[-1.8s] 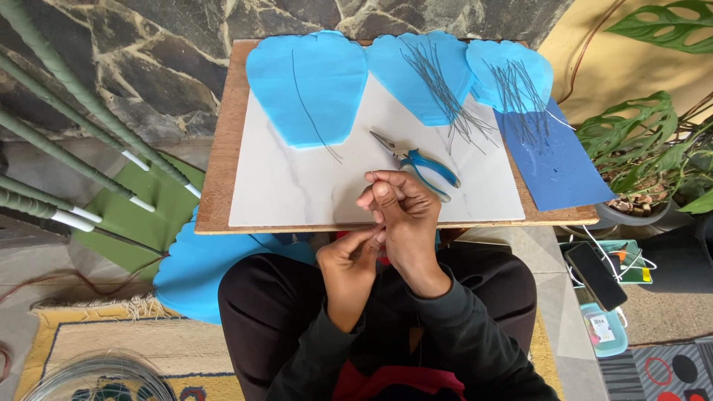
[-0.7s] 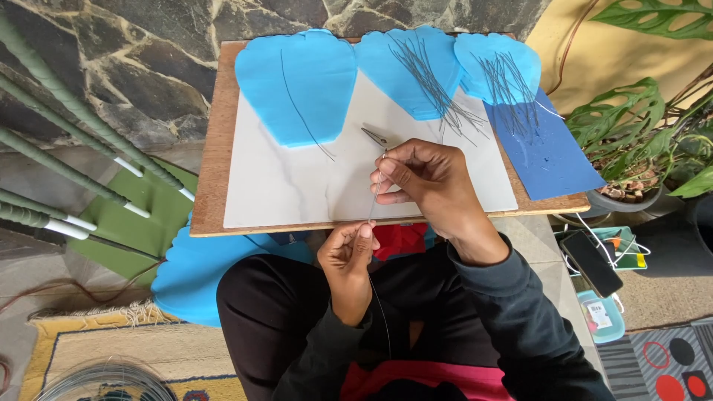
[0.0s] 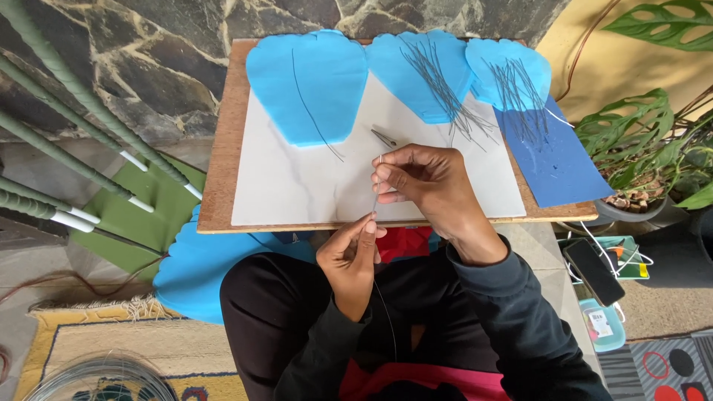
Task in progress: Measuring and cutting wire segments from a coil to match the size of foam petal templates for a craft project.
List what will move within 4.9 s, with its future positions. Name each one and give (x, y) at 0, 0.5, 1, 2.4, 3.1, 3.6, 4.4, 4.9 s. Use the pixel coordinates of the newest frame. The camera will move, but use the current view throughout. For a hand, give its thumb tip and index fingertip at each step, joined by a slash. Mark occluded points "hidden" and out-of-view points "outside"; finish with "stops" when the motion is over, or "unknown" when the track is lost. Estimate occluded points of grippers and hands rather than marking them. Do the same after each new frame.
blue-handled needle-nose pliers: (390, 141) (390, 141) (390, 141) (390, 141) (390, 141) (390, 141) (390, 141) (410, 163)
long silver wire from the coil: (385, 310) (385, 310) (383, 311) (396, 329) (391, 330) (380, 278) (410, 286) (386, 283)
thin silver wire segment: (375, 203) (375, 203) (374, 193) (385, 233) (355, 244) (219, 178) (206, 204) (196, 246)
left hand: (369, 225)/(373, 211) (369, 225)/(374, 213) (368, 229)/(375, 214) (391, 294)/(401, 283) (384, 298)/(389, 289) (301, 187)/(296, 179) (320, 216)/(320, 209) (305, 232)/(304, 229)
right hand: (379, 170)/(376, 166) (378, 171)/(373, 166) (381, 153)/(378, 151) (381, 137)/(381, 137) (379, 124)/(368, 116) (362, 236)/(362, 195) (378, 216)/(351, 219) (403, 187)/(424, 172)

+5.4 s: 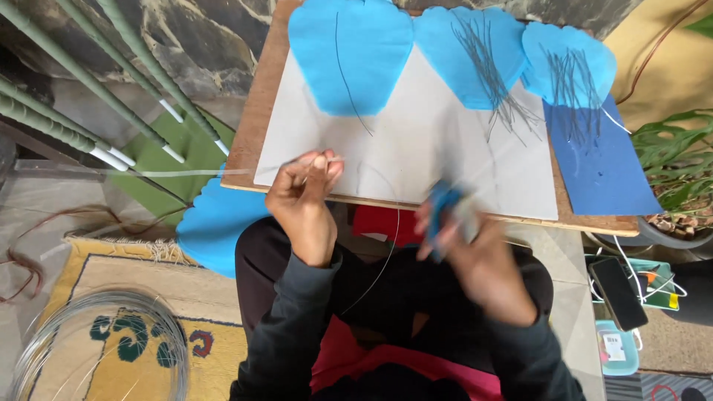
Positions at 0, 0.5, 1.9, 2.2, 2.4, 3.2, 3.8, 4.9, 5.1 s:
blue-handled needle-nose pliers: (444, 204) (353, 243) (348, 226) (347, 226) (346, 227) (356, 231) (357, 229) stops
long silver wire from the coil: (396, 239) (379, 230) (385, 226) (387, 228) (387, 228) (392, 233) (385, 228) (380, 225) (396, 227)
thin silver wire segment: (212, 173) (203, 232) (217, 266) (224, 259) (224, 262) (236, 274) (248, 267) (281, 291) (287, 296)
left hand: (318, 160)/(317, 159) (303, 205)/(301, 205) (316, 221)/(311, 218) (312, 218)/(311, 216) (311, 215)/(312, 216) (321, 223)/(322, 224) (319, 219)/(320, 220) (323, 221)/(323, 225) (329, 219)/(330, 226)
right hand: (440, 219)/(422, 220) (355, 291)/(351, 273) (345, 264)/(345, 242) (342, 265)/(343, 245) (340, 261)/(342, 250) (335, 244)/(341, 250) (346, 243)/(347, 263) (344, 236)/(349, 259) (345, 230)/(353, 246)

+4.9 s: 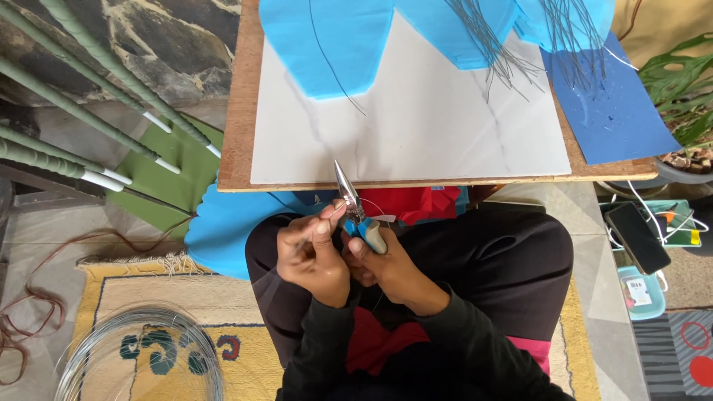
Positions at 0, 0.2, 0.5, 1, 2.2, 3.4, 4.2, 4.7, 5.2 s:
blue-handled needle-nose pliers: (356, 217) (360, 217) (357, 219) (355, 219) (346, 262) (431, 115) (429, 116) (416, 110) (416, 110)
long silver wire from the coil: (381, 212) (399, 212) (383, 215) (395, 214) hidden (365, 278) (374, 275) (389, 286) (380, 244)
thin silver wire segment: (288, 298) (296, 302) (251, 274) hidden (298, 134) (311, 141) (308, 134) (331, 150) (338, 190)
thin silver wire segment: hidden hidden hidden hidden hidden (321, 128) (316, 121) (358, 140) (383, 160)
left hand: (320, 218)/(321, 221) (327, 215)/(328, 223) (316, 214)/(314, 220) (315, 213)/(313, 227) (360, 255)/(363, 236) (356, 232)/(365, 234) (364, 227)/(374, 226) (386, 244)/(394, 244) (397, 271)/(408, 271)
right hand: (345, 229)/(355, 252) (345, 222)/(357, 238) (350, 233)/(354, 253) (344, 233)/(350, 245) (353, 295)/(332, 269) (425, 127)/(446, 121) (426, 135)/(441, 125) (351, 186)/(355, 182) (372, 203)/(373, 206)

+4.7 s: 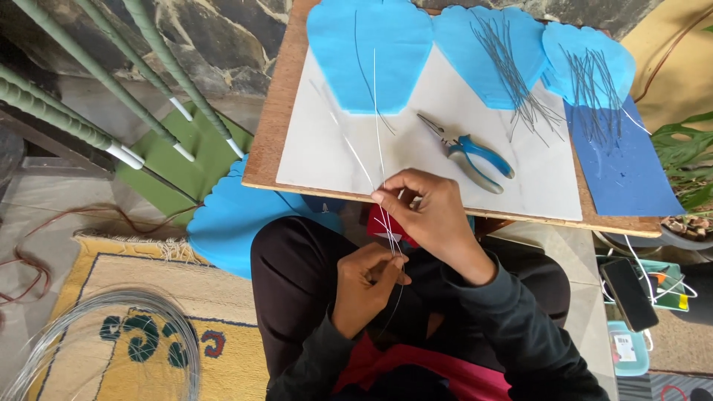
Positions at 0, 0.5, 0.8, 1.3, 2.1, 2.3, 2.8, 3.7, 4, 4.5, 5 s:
long silver wire from the coil: (398, 301) (391, 258) (393, 258) (388, 258) (352, 235) (351, 224) (356, 215) (393, 235) (392, 239) (407, 248) (411, 255)
thin silver wire segment: (359, 162) (358, 201) (380, 213) (379, 197) (329, 172) (328, 171) (331, 164) (380, 206) (361, 202) (389, 205) (415, 234)
thin silver wire segment: (380, 156) (399, 178) (416, 176) (451, 127) (352, 47) (366, 66) stops
left hand: (399, 259)/(406, 260) (406, 286)/(415, 289) (404, 288)/(417, 282) (397, 292)/(411, 283) (365, 265)/(376, 255) (363, 254)/(371, 246) (374, 263)/(376, 258) (388, 255)/(387, 246) (390, 257)/(389, 248) (392, 289)/(399, 282) (381, 315)/(389, 307)
right hand: (376, 198)/(380, 195) (393, 217)/(393, 220) (406, 212)/(406, 215) (437, 137)/(432, 145) (355, 86)/(355, 82) (343, 189)/(341, 183) (362, 218)/(363, 217) (401, 218)/(399, 214) (406, 216)/(402, 210) (419, 201)/(416, 200) (439, 189)/(432, 188)

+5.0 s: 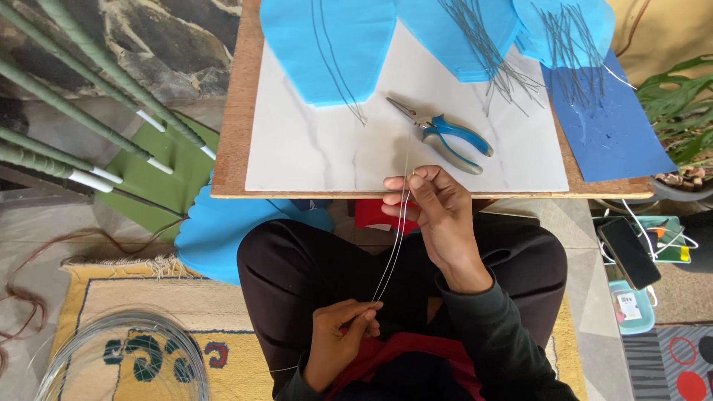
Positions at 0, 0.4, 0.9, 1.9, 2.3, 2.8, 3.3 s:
long silver wire from the coil: (397, 251) (402, 254) (401, 254) (400, 258) (401, 256) (401, 265) (382, 292)
thin silver wire segment: (399, 228) (402, 240) (398, 248) (397, 249) (398, 248) (397, 253) (387, 251)
left hand: (374, 314)/(381, 305) (371, 324)/(379, 316) (367, 327)/(375, 320) (366, 325)/(372, 321) (364, 328)/(373, 321) (366, 328)/(375, 321) (383, 235)/(394, 214)
right hand: (417, 180)/(410, 179) (425, 176)/(418, 173) (424, 176)/(415, 173) (428, 177)/(418, 178) (428, 179)/(418, 179) (417, 185)/(409, 179) (393, 176)/(388, 179)

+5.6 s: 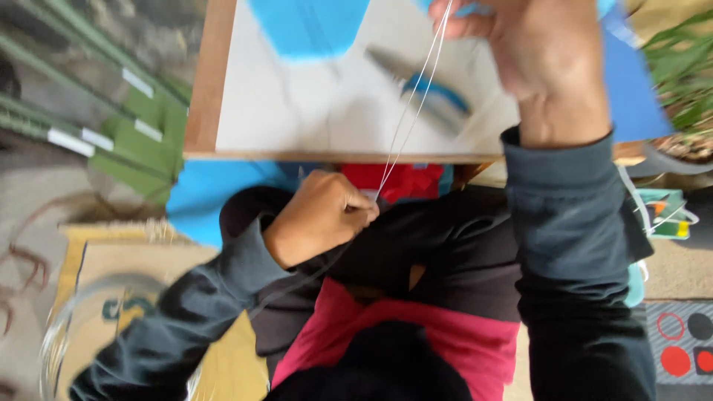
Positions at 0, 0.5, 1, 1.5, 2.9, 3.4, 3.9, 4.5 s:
blue-handled needle-nose pliers: (414, 85) (414, 85) (414, 85) (414, 85) (407, 120) (341, 234) (330, 210) (330, 207)
long silver wire from the coil: (348, 245) (403, 244) (359, 239) (336, 101) (379, 212) (374, 202) (383, 199) (388, 201)
thin silver wire segment: (410, 100) (464, 64) (345, 83) (148, 13) (182, 236) (196, 257) (221, 265) (225, 268)
left hand: (368, 213)/(368, 214) (426, 206)/(427, 205) (375, 167)/(378, 167) (294, 71)/(290, 82) (279, 177)/(286, 186) (275, 193)/(273, 199) (295, 205)/(291, 208) (298, 207)/(294, 212)
right hand: outside outside outside (366, 159)/(371, 108) (405, 144)/(412, 155) (354, 282)/(351, 265) (336, 255)/(339, 244) (334, 250)/(334, 236)

